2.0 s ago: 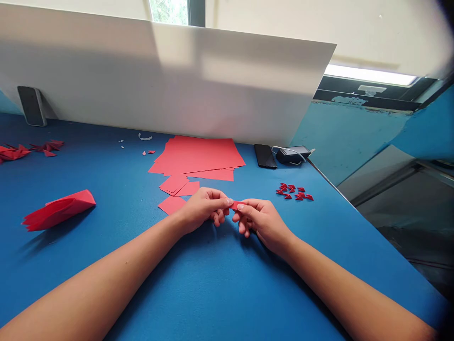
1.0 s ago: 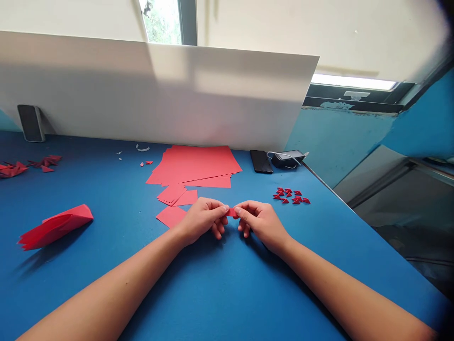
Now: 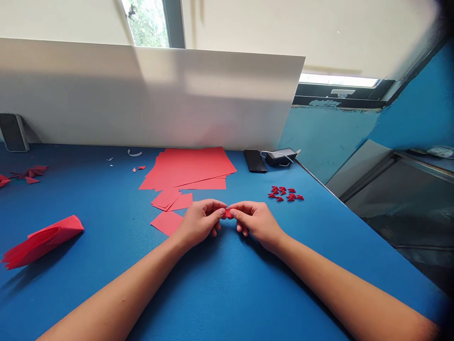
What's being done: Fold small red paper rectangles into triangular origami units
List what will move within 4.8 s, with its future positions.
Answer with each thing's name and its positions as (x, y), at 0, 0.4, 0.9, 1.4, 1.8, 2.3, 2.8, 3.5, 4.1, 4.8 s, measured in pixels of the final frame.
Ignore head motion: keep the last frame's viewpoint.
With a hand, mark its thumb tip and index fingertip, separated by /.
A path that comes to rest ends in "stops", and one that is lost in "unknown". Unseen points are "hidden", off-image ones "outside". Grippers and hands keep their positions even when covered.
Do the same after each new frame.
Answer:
small folded red paper piece: (228, 214) (228, 213) (227, 214) (227, 212) (227, 212) (227, 215) (225, 223) stops
left hand: (228, 210)/(228, 210) (226, 209)/(227, 211) (225, 209)/(227, 211) (225, 208)/(226, 210) (228, 208)/(228, 210) (228, 212)/(225, 222) (221, 221)/(220, 226) stops
right hand: (230, 210)/(228, 211) (231, 210)/(229, 210) (231, 212)/(229, 210) (232, 211)/(231, 208) (232, 211)/(231, 209) (227, 211)/(227, 219) (233, 223)/(228, 225) stops

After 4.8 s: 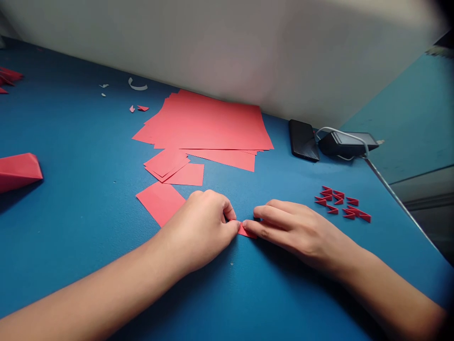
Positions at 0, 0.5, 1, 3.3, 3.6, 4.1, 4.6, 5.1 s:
left hand: (235, 222)/(233, 233) (240, 228)/(237, 235) (233, 234)/(235, 245) (216, 261)/(236, 262) (243, 227)/(237, 233) (238, 222)/(236, 227) (236, 225)/(237, 226) (243, 235)/(236, 244)
right hand: (258, 234)/(247, 228) (259, 232)/(246, 228) (262, 231)/(245, 227) (262, 233)/(245, 227) (262, 232)/(242, 228) (258, 232)/(253, 234) (250, 233)/(258, 237) (246, 236)/(244, 251)

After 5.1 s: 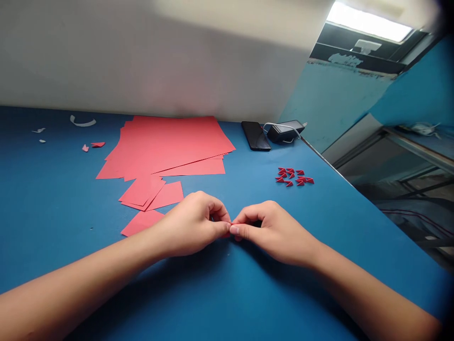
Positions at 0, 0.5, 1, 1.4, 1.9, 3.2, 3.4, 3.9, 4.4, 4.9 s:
left hand: (229, 227)/(227, 237) (228, 228)/(224, 236) (232, 222)/(227, 229) (224, 222)/(227, 224) (224, 219)/(216, 228) (221, 222)/(227, 223) (222, 223)/(229, 222) (223, 222)/(230, 221) (223, 221)/(212, 236) (223, 224)/(213, 234)
right hand: (232, 228)/(234, 240) (238, 224)/(246, 241) (235, 218)/(229, 226) (236, 217)/(236, 224) (236, 217)/(238, 221) (240, 228)/(229, 228) (242, 228)/(230, 230) (240, 226)/(230, 229) (238, 226)/(228, 227) (248, 226)/(229, 228)

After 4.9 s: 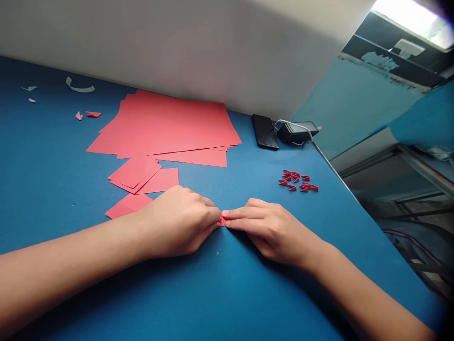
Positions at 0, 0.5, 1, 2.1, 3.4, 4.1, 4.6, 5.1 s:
small folded red paper piece: (223, 221) (223, 221) (224, 220) (240, 217) (241, 223) (235, 226) stops
left hand: (217, 221)/(205, 230) (220, 223)/(214, 225) (223, 229)/(213, 221) (231, 220)/(240, 215) (230, 229)/(245, 224) (238, 216)/(232, 233) (241, 223)/(234, 230) (240, 229)/(230, 232)
right hand: (243, 227)/(223, 226) (244, 233)/(227, 231) (245, 225)/(232, 224) (242, 213)/(238, 218) (243, 218)/(240, 228) (241, 220)/(234, 228) (240, 220)/(233, 228) (237, 220)/(234, 230)

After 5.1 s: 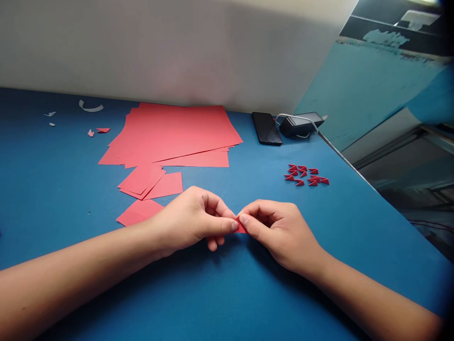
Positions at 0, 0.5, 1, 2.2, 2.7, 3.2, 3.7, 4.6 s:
small folded red paper piece: (240, 225) (238, 223) (235, 222) (239, 217) (239, 209) (241, 209) (238, 210) (237, 207)
left hand: (242, 226)/(233, 231) (237, 223)/(232, 229) (236, 224)/(229, 229) (242, 213)/(233, 223) (243, 211)/(235, 220) (242, 199)/(241, 204) (243, 212)/(233, 192) (238, 212)/(235, 187)
right hand: (240, 218)/(238, 229) (241, 217)/(236, 227) (238, 217)/(234, 226) (241, 206)/(239, 216) (241, 206)/(237, 214) (250, 209)/(240, 211) (243, 214)/(237, 207) (241, 209)/(237, 211)

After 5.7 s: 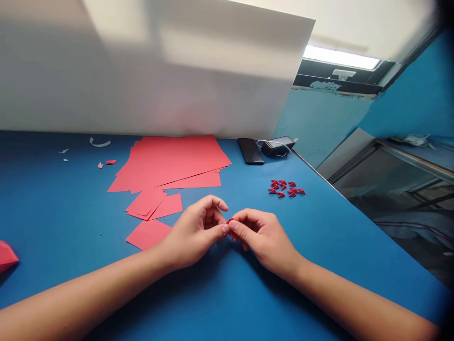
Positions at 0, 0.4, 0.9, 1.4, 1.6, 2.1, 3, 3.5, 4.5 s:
small folded red paper piece: (231, 225) (231, 233) (232, 234) (229, 236) (229, 240) (229, 246) (232, 237) stops
left hand: (233, 225)/(226, 215) (227, 228)/(227, 221) (228, 227)/(227, 225) (226, 228)/(225, 227) (227, 230)/(228, 238) (213, 248)/(210, 260) (229, 228)/(231, 238) stops
right hand: (230, 223)/(231, 233) (231, 222)/(230, 233) (232, 223)/(232, 232) (233, 229)/(228, 240) (234, 231)/(228, 243) (232, 236)/(230, 242) (233, 230)/(231, 238) stops

